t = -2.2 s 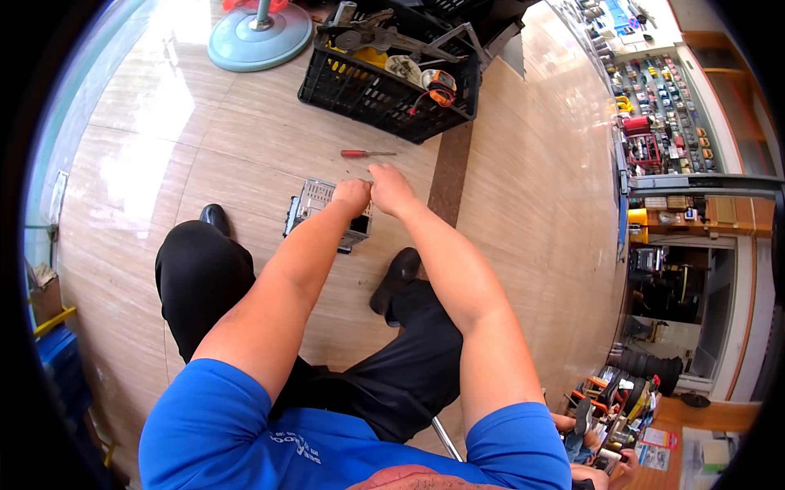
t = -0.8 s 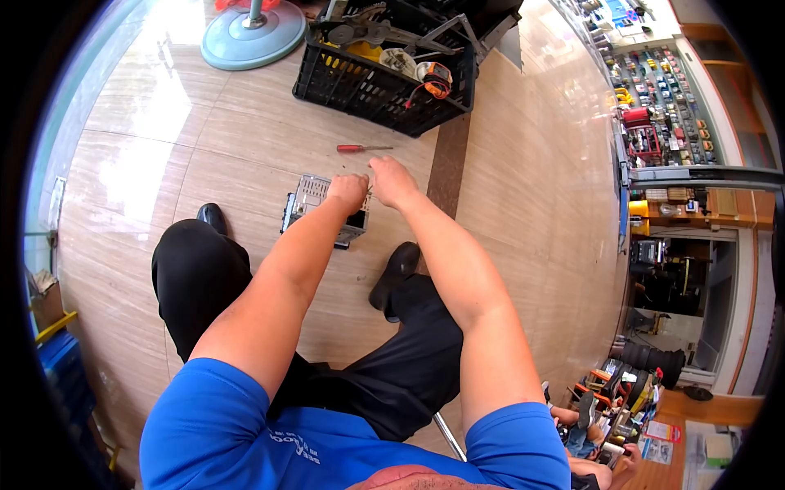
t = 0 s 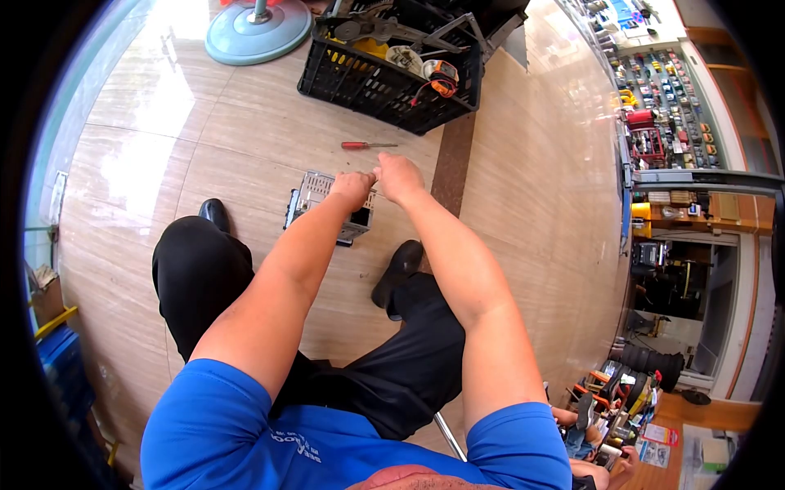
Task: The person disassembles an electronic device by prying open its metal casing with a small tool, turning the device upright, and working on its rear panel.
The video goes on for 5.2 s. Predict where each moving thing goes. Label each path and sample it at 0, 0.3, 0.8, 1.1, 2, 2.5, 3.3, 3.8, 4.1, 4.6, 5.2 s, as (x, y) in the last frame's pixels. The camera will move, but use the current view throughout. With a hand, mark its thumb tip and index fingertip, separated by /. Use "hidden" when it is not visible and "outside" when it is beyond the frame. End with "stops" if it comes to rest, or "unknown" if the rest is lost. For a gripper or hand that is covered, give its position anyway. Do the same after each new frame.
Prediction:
small thin screwdriver with dark handle: (377, 180) (375, 181) (378, 182) (377, 183) (380, 187) (395, 171) (412, 186) (398, 198) (394, 201) (390, 205) (397, 214)
left hand: (365, 186)/(367, 183) (368, 185)/(366, 184) (367, 187)/(368, 182) (367, 185)/(367, 183) (365, 185)/(368, 178) (399, 147)/(394, 154) (389, 111)/(380, 129) (308, 160)/(322, 112) (313, 183)/(342, 131) (305, 194)/(348, 145) (306, 184)/(343, 145)
right hand: (377, 171)/(384, 166) (375, 172)/(383, 167) (378, 174)/(384, 167) (378, 174)/(385, 169) (384, 172)/(387, 169) (401, 155)/(401, 139) (386, 122)/(382, 117) (418, 179)/(421, 179) (379, 197)/(381, 197) (387, 182)/(388, 184) (397, 195)/(397, 197)

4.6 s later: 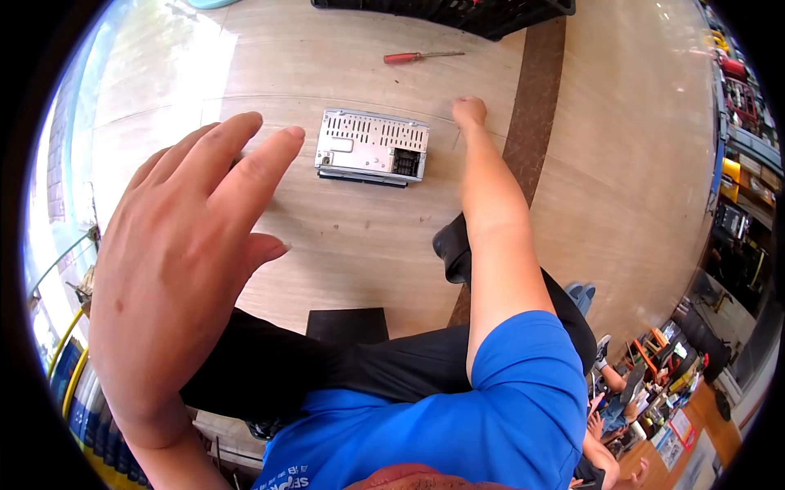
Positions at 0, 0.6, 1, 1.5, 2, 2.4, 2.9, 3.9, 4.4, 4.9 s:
small thin screwdriver with dark handle: (459, 130) (466, 147) (480, 135) (456, 132) (441, 120) (448, 121) (445, 121) stops
left hand: (237, 240)/(285, 127) (232, 225)/(263, 139) (242, 285)/(218, 228) (305, 187)/(319, 112) (330, 214)/(344, 165) (333, 222)/(343, 172) (336, 225)/(343, 177) (334, 230)/(345, 175) unknown
right hand: (454, 101)/(456, 102) (465, 121)/(465, 124) (463, 102)/(464, 81) (449, 123)/(461, 113) (439, 113)/(447, 107) (447, 112)/(458, 108) (443, 112)/(453, 107) (438, 116)/(452, 109) (437, 114)/(447, 109) (438, 114)/(444, 108)

